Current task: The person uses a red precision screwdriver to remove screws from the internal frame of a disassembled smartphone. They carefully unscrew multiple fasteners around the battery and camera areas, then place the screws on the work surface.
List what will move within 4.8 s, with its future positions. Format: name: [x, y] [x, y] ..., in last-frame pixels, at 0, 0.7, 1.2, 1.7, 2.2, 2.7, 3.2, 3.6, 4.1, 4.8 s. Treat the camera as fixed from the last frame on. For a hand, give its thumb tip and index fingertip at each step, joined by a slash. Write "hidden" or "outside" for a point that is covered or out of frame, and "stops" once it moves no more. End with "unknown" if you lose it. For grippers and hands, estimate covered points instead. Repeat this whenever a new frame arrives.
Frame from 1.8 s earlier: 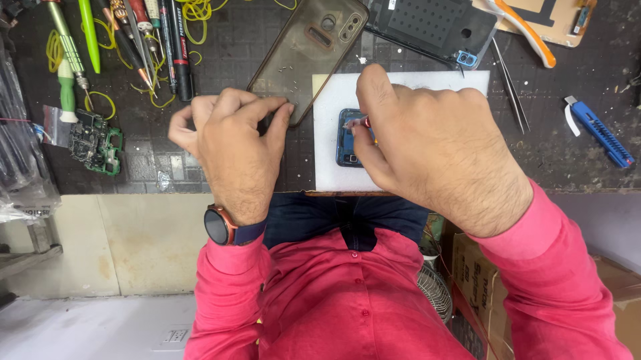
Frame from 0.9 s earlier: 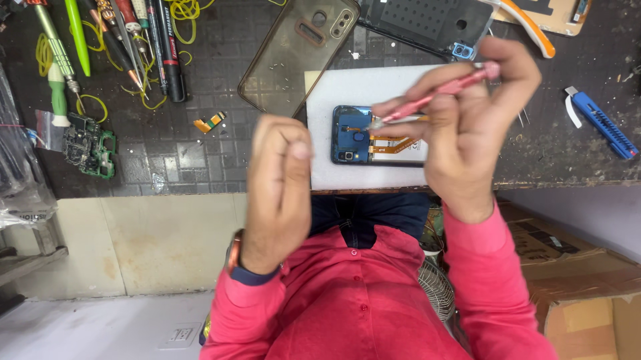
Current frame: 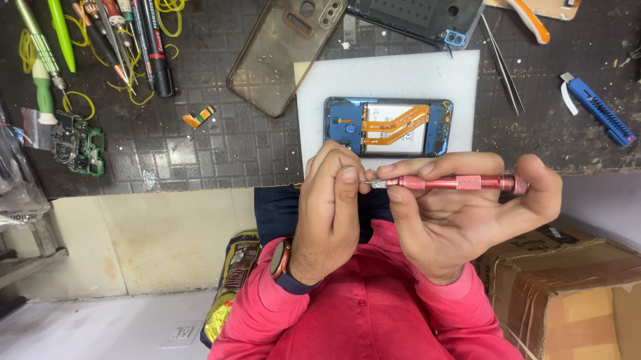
red precision screwdriver: [449, 183] [458, 186] [428, 98] [403, 88] [365, 92] [382, 84] [389, 75] [392, 77] [386, 84] [387, 83]
left hand: [350, 163]/[359, 180] [333, 177]/[357, 164] [320, 143]/[318, 126] [317, 145]/[321, 127] [317, 144]/[319, 126] [320, 147]/[322, 129] [319, 147]/[324, 128] [326, 151]/[314, 90] [324, 149]/[321, 84] [361, 196]/[329, 90]
right hand: [396, 179]/[518, 172] [407, 182]/[552, 181] [391, 101]/[483, 79] [371, 94]/[431, 54] [358, 96]/[370, 69] [369, 88]/[398, 68] [377, 80]/[420, 55] [377, 77]/[424, 58] [392, 85]/[418, 55] [376, 89]/[414, 70]

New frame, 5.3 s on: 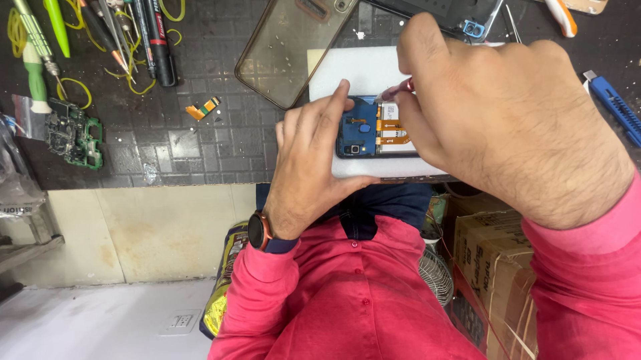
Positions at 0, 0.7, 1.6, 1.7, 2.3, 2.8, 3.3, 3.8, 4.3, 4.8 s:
red precision screwdriver: [403, 87] hidden [401, 52] [360, 49] [310, 45] [411, 127] [402, 133] [401, 138] stops
left hand: [373, 184]/[341, 82] [374, 184]/[357, 105] [373, 185]/[354, 109] [373, 183]/[351, 111] [370, 183]/[344, 117] [371, 177]/[335, 114] [371, 177]/[333, 124] [373, 173]/[335, 128] [374, 170]/[338, 129] [359, 162]/[337, 130]
right hand: [399, 92]/[431, 54] [388, 95]/[440, 76] [369, 64]/[413, 16] [335, 61]/[372, 13] [291, 61]/[308, 18] [386, 135]/[438, 93] [378, 144]/[423, 109] [378, 149]/[422, 121] stops

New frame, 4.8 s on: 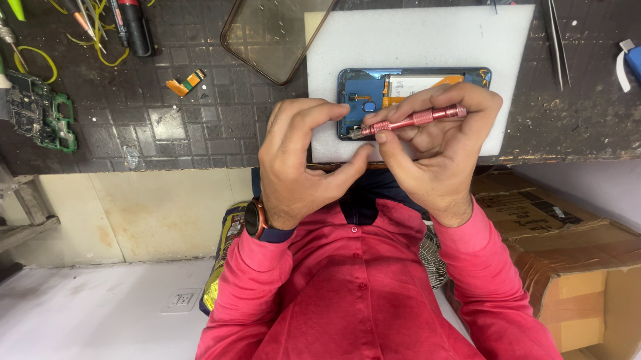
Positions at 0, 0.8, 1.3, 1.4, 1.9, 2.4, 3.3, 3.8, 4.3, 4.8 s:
red precision screwdriver: [413, 120] [415, 120] [417, 120] [417, 119] [418, 119] [418, 120] [412, 121] [396, 152] hidden hidden
left hand: [362, 144]/[339, 108] [344, 145]/[335, 138] [349, 141]/[331, 128] [350, 140]/[332, 126] [346, 139]/[324, 127] [349, 140]/[321, 129] [354, 143]/[321, 133] [355, 145]/[325, 131] [348, 152]/[320, 130] [356, 148]/[314, 130]
right hand: [382, 131]/[437, 102] [382, 131]/[439, 100] [386, 127]/[443, 97] [385, 126]/[444, 97] [387, 130]/[446, 96] [387, 128]/[447, 95] [381, 130]/[440, 94] [361, 145]/[415, 146] [360, 166]/[334, 145] [380, 146]/[386, 128]

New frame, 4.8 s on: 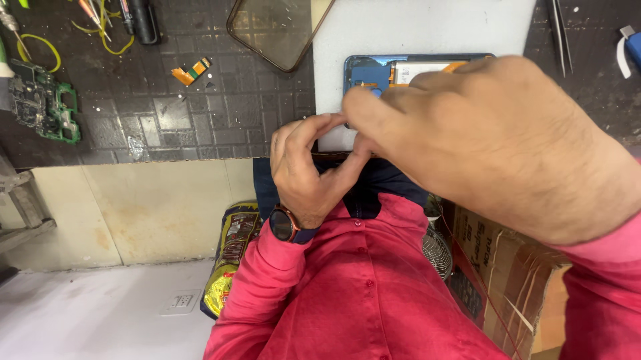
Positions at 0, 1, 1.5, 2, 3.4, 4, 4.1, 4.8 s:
red precision screwdriver: hidden hidden hidden hidden outside outside outside [441, 92]
left hand: [366, 136]/[325, 116] [370, 146]/[327, 101] [369, 147]/[329, 105] [363, 152]/[336, 107] [373, 142]/[332, 110] [373, 142]/[330, 110] [372, 144]/[330, 110] [372, 135]/[358, 105]
right hand: [393, 130]/[399, 110] [390, 130]/[389, 102] [388, 127]/[399, 117] [367, 149]/[405, 117] outside outside outside [409, 102]/[474, 54]

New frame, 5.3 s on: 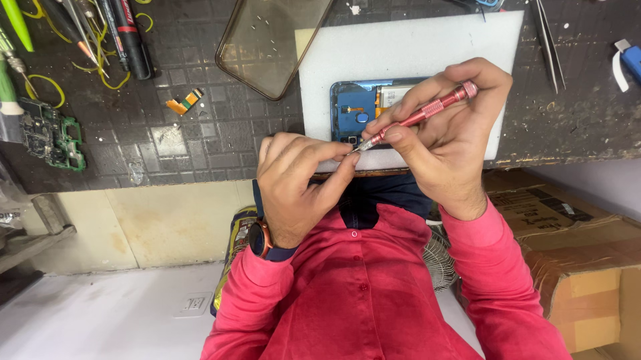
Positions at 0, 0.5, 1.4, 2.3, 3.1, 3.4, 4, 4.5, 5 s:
red precision screwdriver: [419, 115] [418, 118] [421, 119] [521, 119] [576, 126] [567, 124] [568, 124] [541, 118] [526, 110]
left hand: [353, 154]/[343, 149] [351, 154]/[343, 149] [354, 154]/[343, 149] [388, 157]/[315, 78] [387, 150]/[344, 72] [388, 150]/[345, 72] [387, 149]/[343, 73] [385, 150]/[340, 73] [385, 154]/[338, 78]
right hand: [388, 126]/[449, 82] [379, 133]/[443, 93] [381, 141]/[447, 88] [479, 125]/[613, 96] [517, 107]/outside [514, 109]/outside [512, 108]/outside [499, 114]/[596, 103] [517, 101]/[552, 90]

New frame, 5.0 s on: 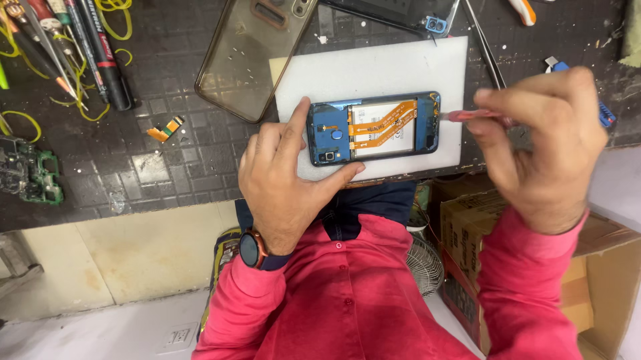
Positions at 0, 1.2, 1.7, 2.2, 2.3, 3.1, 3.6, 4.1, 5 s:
red precision screwdriver: [476, 116] [483, 117] [483, 118] [482, 118] [480, 115] [483, 111] [468, 64] [251, 2] [241, 25]
right hand: [468, 109]/[494, 97] [491, 128]/[521, 110] [476, 125]/[519, 105] [483, 129]/[519, 112] [474, 129]/[522, 116] [471, 117]/[518, 110] [443, 78]/[496, 6] [242, 24]/outside [255, 22]/[255, 15]

